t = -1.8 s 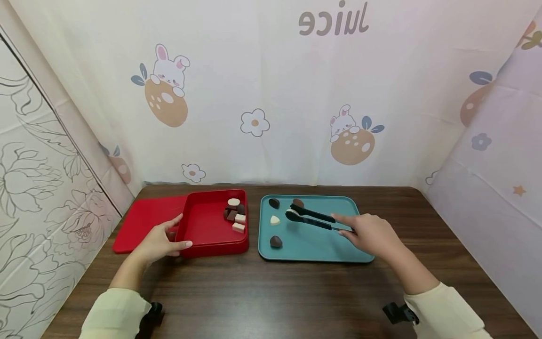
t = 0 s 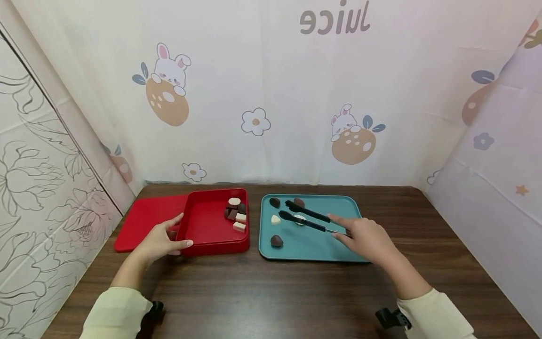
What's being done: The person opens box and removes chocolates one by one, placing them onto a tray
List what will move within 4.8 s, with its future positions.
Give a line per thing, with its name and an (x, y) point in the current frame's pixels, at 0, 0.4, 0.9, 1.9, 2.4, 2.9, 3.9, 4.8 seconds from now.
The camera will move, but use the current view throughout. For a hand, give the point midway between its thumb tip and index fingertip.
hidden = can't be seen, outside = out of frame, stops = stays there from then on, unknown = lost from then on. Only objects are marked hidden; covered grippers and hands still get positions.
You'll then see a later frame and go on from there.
black-tipped tongs: (314, 220) (294, 217) (264, 215) (250, 211) (246, 213) (247, 211) (245, 213) (247, 219)
right hand: (339, 228) (319, 222) (293, 217) (273, 204) (268, 205) (268, 206) (268, 206) (268, 214)

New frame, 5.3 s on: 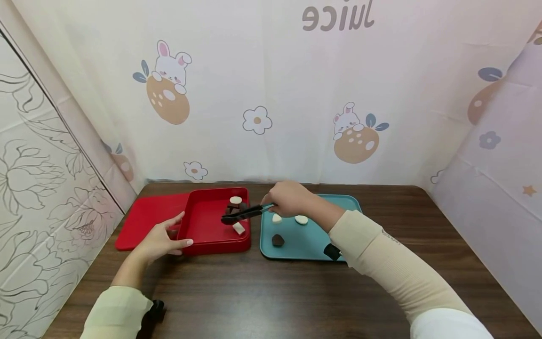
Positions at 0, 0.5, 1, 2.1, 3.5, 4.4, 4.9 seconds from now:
black-tipped tongs: (250, 213) (250, 213) (242, 224) (247, 222) (275, 217) (315, 227) (332, 235)
white rectangular chocolate: (239, 228) (239, 228) hidden (229, 228) (242, 212) (278, 215) (295, 220)
right hand: (273, 211) (278, 213) (269, 223) (272, 222) (304, 223) (344, 237) (361, 246)

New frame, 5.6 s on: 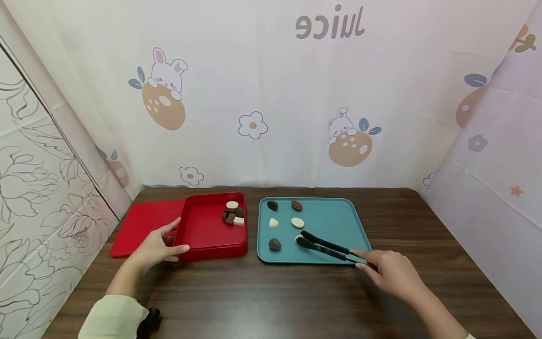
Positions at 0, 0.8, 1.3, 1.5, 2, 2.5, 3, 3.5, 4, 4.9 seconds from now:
black-tipped tongs: (334, 250) (333, 252) (335, 247) (330, 244) (309, 238) (291, 228) (265, 219) (252, 216) (241, 214) (235, 217)
right hand: (362, 260) (361, 260) (362, 257) (358, 254) (336, 244) (318, 233) (293, 221) (274, 215) (270, 216) (264, 219)

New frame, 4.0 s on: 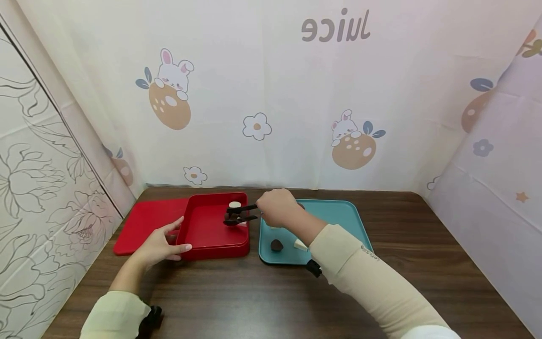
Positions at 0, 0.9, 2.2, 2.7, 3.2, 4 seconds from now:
black-tipped tongs: (244, 215) (238, 217) (237, 219) (235, 221) (235, 220) (239, 217)
dark heart-shaped chocolate: (225, 217) (221, 218) (219, 218) (213, 219) stops
right hand: (273, 217) (267, 220) (266, 226) (261, 227) (259, 221) (260, 216)

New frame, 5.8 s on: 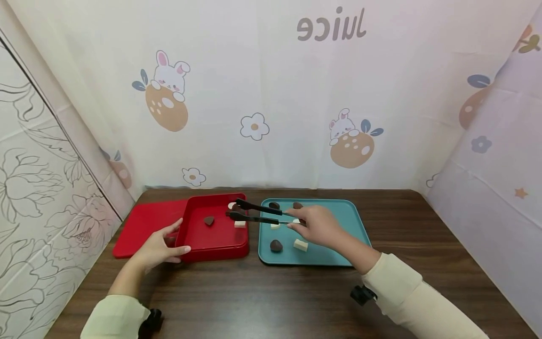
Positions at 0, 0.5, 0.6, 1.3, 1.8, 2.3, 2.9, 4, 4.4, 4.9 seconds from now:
black-tipped tongs: (268, 216) (281, 216) (283, 217) (312, 222) (332, 222) (341, 223) (341, 224) (338, 221) (323, 221) (299, 224)
brown rectangular chocolate: (236, 208) (249, 207) (251, 207) (278, 206) (303, 201) (317, 203) (321, 209) stops
right hand: (293, 221) (309, 223) (312, 224) (338, 232) (357, 234) (364, 237) (364, 237) (360, 233) (347, 233) (322, 235)

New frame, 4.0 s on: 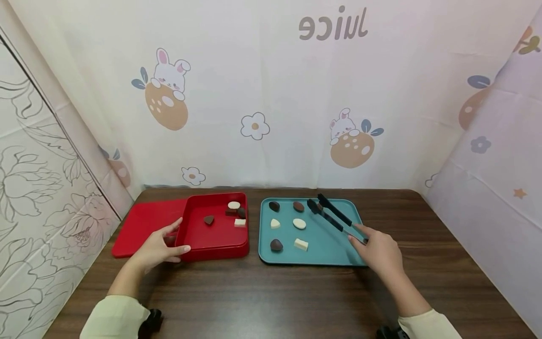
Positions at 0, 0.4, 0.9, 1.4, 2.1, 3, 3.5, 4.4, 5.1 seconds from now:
black-tipped tongs: (339, 220) (324, 221) (300, 224) (271, 222) (240, 216) (224, 217) (227, 218) (233, 217) (251, 212)
dark heart-shaped chocolate: (209, 220) (209, 220) (209, 220) (209, 220) (209, 220) (209, 220) (211, 219) (213, 215) (226, 204)
right hand: (361, 232) (348, 232) (323, 235) (295, 230) (261, 217) (246, 220) (251, 223) (257, 221) (274, 217)

